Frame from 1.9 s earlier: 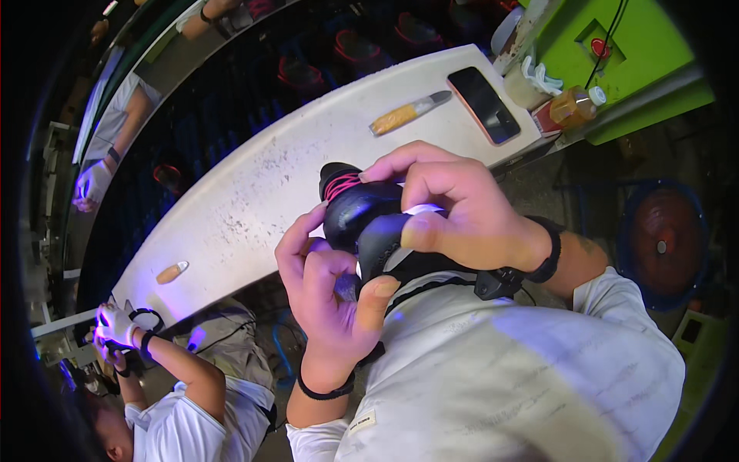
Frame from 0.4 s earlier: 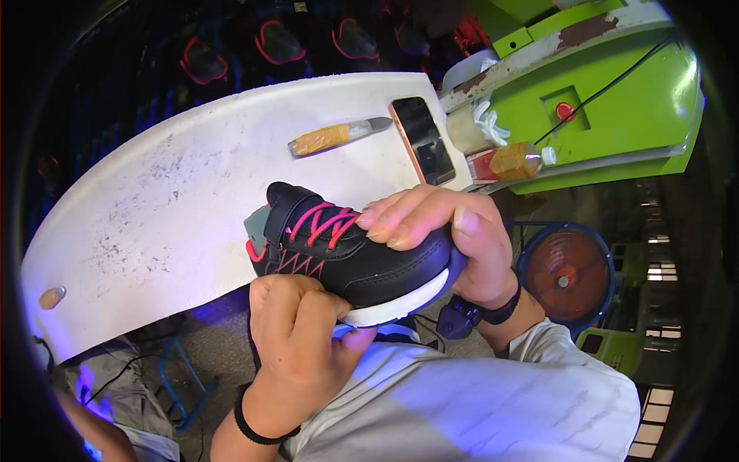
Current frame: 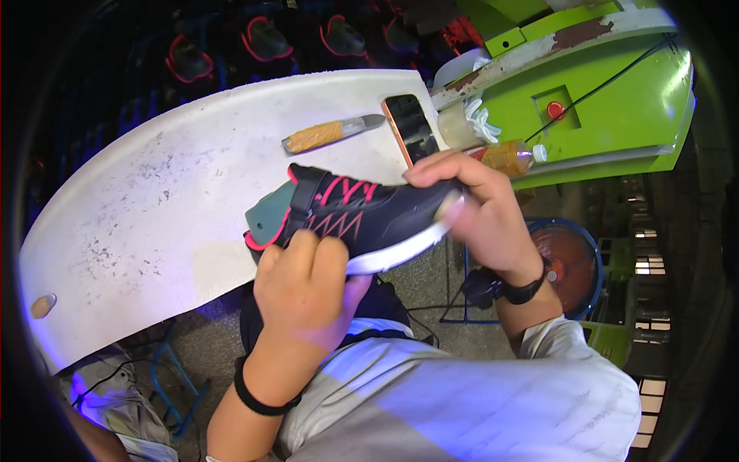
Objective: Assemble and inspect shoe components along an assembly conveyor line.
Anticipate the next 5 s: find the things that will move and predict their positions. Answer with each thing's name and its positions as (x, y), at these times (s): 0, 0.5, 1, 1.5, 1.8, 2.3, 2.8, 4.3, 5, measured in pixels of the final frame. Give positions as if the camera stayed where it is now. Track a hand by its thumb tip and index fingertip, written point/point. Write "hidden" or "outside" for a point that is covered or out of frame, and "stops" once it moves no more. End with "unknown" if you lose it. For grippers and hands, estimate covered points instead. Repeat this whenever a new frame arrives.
black shoe upper with pink laces: (346, 214) (297, 251) (266, 351) (244, 334) (230, 323) (180, 317) (215, 243) (152, 311) (209, 208)
white shoe sole: (393, 254) (340, 298) (319, 397) (289, 374) (269, 395) (206, 371) (246, 280) (212, 218) (252, 158)
left hand: (358, 272)/(336, 267) (350, 317)/(311, 274) (364, 455)/(239, 419) (311, 419)/(237, 408) (290, 411)/(205, 376) (216, 403)/(135, 331) (198, 321)/(173, 275) (182, 343)/(130, 287) (243, 251)/(171, 180)
right hand: (427, 209)/(417, 191) (597, 309)/(428, 163) (323, 397)/(331, 356) (298, 380)/(298, 323) (284, 389)/(281, 348) (223, 369)/(209, 326) (279, 239)/(272, 159) (229, 119)/(176, 126) (215, 78)/(171, 102)

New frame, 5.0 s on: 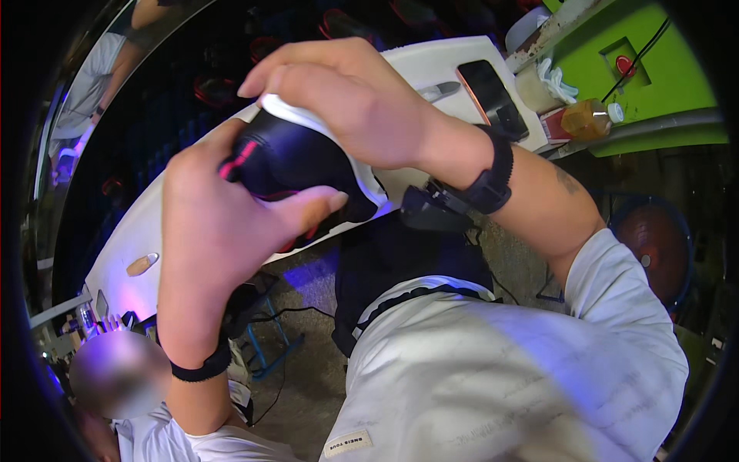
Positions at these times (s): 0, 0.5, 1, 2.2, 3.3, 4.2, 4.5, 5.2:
black shoe upper with pink laces: (294, 167) (263, 231) (309, 244) (358, 239) (301, 238) hidden hidden hidden
white shoe sole: (323, 129) (289, 223) (336, 279) (346, 337) (329, 264) hidden hidden hidden
knife with yellow handle: (436, 91) (436, 91) (372, 88) (317, 154) (401, 146) (401, 146) (401, 146) (395, 166)
black shoe upper with pink laces: (272, 40) (272, 40) (272, 40) (272, 40) (272, 40) (272, 40) (208, 79) (184, 138)
left hand: (322, 198)/(265, 151) (279, 269)/(240, 177) (332, 345)/(252, 244) (368, 319)/(288, 270) (301, 303)/(250, 261) (306, 157)/(288, 138) (238, 84)/(216, 92) (163, 179)/(164, 147)
right hand: (280, 81)/(255, 99) (328, 309)/(218, 153) (370, 108)/(362, 85) (255, 139)/(262, 160) (339, 179)/(325, 133) unknown

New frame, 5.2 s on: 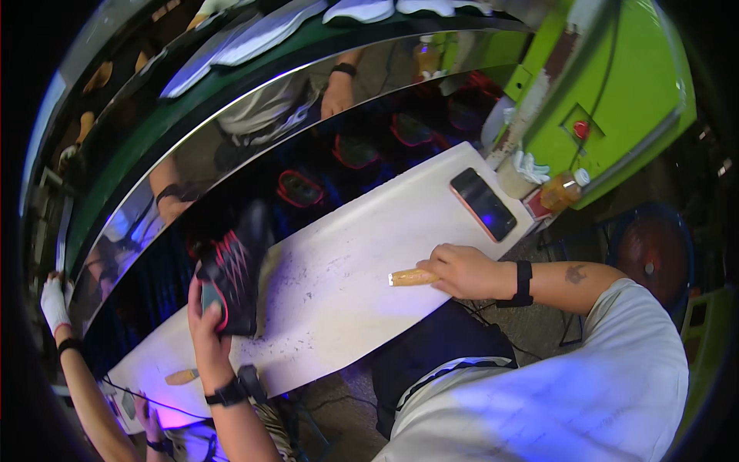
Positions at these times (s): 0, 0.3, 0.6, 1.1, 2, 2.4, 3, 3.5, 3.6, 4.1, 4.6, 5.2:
knife with yellow handle: (418, 277) (499, 184) (499, 192) (502, 193) stops
black shoe upper with pink laces: (234, 268) (287, 323) (290, 326) (270, 295) (353, 334) (427, 317) (438, 345) (433, 345) (432, 344) (443, 315) (450, 297) (448, 272)
white shoe sole: (271, 32) (271, 32) (271, 32) (271, 32) (475, 293) (457, 353) (468, 385) (468, 388) (467, 388) (482, 364) (483, 324) (486, 283)
left hand: (215, 303)/(206, 271) (228, 323)/(231, 319) (310, 353)/(284, 336) (304, 303)/(275, 288) (352, 365)/(328, 311) (436, 355)/(390, 340) (469, 396)/(425, 396) (467, 395)/(431, 405) (465, 393)/(431, 405) (489, 364)/(453, 376) (468, 336)/(450, 331) (461, 306)/(448, 302)
right hand: (440, 282)/(421, 263) (506, 195)/(507, 181) (508, 202)/(508, 196) (256, 90)/(249, 66) (509, 278)/(490, 276) (473, 344)/(467, 333) (484, 397)/(487, 359) (481, 394)/(490, 360) (481, 394)/(489, 359) (508, 335)/(466, 327) (519, 298)/(483, 287) (489, 280)/(492, 244)

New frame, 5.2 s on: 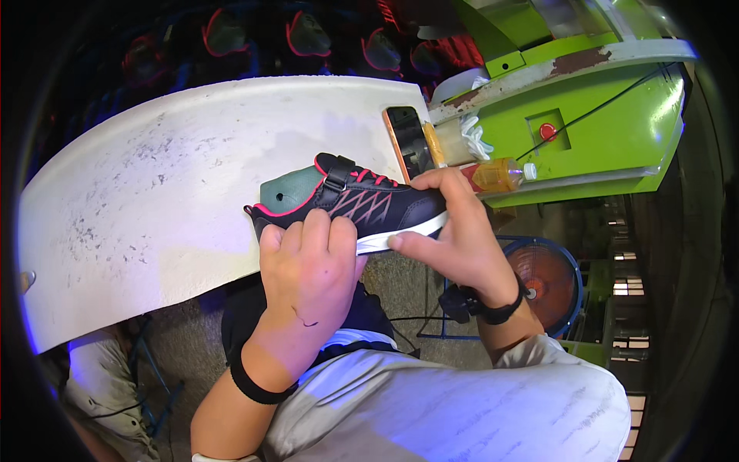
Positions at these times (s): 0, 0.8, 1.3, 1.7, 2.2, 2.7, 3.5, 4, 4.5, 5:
black shoe upper with pink laces: (352, 206) (238, 335) (274, 326) (234, 325) (201, 309) (168, 280) (179, 220) (153, 225) (232, 183) (335, 253)
white shoe sole: (393, 239) (281, 392) (322, 412) (273, 378) (234, 375) (184, 328) (205, 127) (272, 143) (294, 115) (380, 203)
left hand: (354, 258)/(342, 246) (294, 450)/(168, 402) (356, 452)/(225, 412) (294, 425)/(204, 412) (245, 418)/(160, 366) (138, 345)/(125, 304) (210, 270)/(146, 185) (177, 279)/(127, 192) (227, 222)/(174, 140) (317, 308)/(257, 217)
right hand: (404, 235)/(422, 192) (311, 417)/(264, 353) (317, 407)/(343, 376) (280, 374)/(295, 318) (250, 364)/(248, 310) (220, 294)/(220, 249) (225, 188)/(215, 15) (303, 60)/(251, 36) (332, 31)/(233, 56) (545, 190)/(285, 83)

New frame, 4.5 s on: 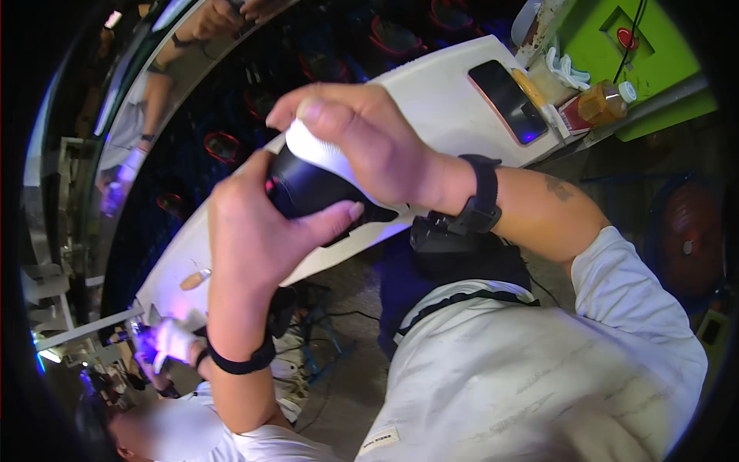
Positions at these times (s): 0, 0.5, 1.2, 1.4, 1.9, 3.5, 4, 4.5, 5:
black shoe upper with pink laces: (318, 191) (371, 218) (365, 179) (333, 154) (304, 268) (302, 255) hidden hidden hidden
white shoe sole: (323, 150) (396, 180) (377, 147) (332, 115) (323, 298) (320, 281) hidden hidden hidden
black shoe upper with pink laces: (261, 99) (261, 99) (261, 99) (261, 99) (261, 99) (261, 99) (231, 128) (208, 163) (307, 229)
white shoe sole: hidden hidden hidden hidden hidden hidden outside (199, 1) (269, 44)
left hand: (332, 209)/(285, 175) (400, 256)/(336, 205) (391, 225)/(324, 190) (367, 189)/(298, 160) (330, 352)/(262, 277) (262, 268)/(252, 261) (246, 131)/(230, 141) (212, 154)/(206, 146) (310, 244)/(295, 223)
right hand: (303, 111)/(282, 134) (423, 152)/(317, 131) (343, 115)/(325, 133) (308, 91)/(304, 113) (352, 288)/(319, 226) (360, 278)/(325, 215) unknown

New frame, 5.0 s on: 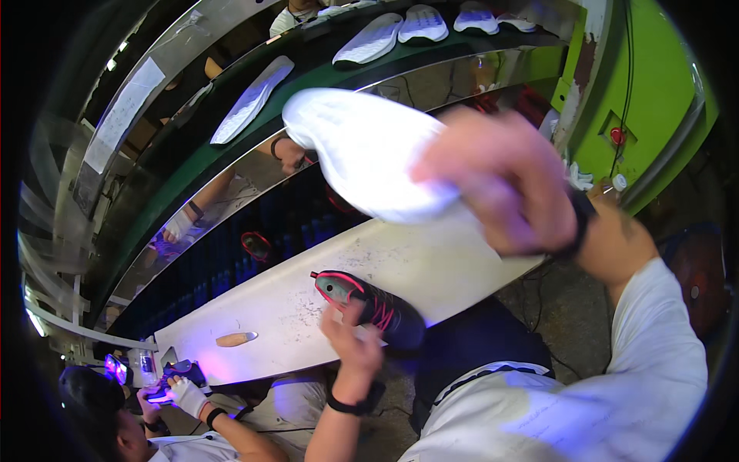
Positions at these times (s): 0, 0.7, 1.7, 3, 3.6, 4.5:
black shoe upper with pink laces: (372, 310) (437, 302) (449, 336) (496, 280) (493, 270) (392, 356)
white shoe sole: (372, 152) (460, 329) (478, 384) (534, 301) (526, 283) (415, 394)
left hand: (372, 322)/(362, 303) (474, 312)/(442, 290) (487, 381)/(444, 385) (491, 320)/(473, 315) (490, 312)/(475, 298) (449, 405)/(391, 376)
right hand: (444, 178)/(434, 163) (479, 326)/(487, 317) (495, 380)/(510, 346) (543, 236)/(524, 253) (530, 264)/(520, 235) (445, 389)/(455, 367)

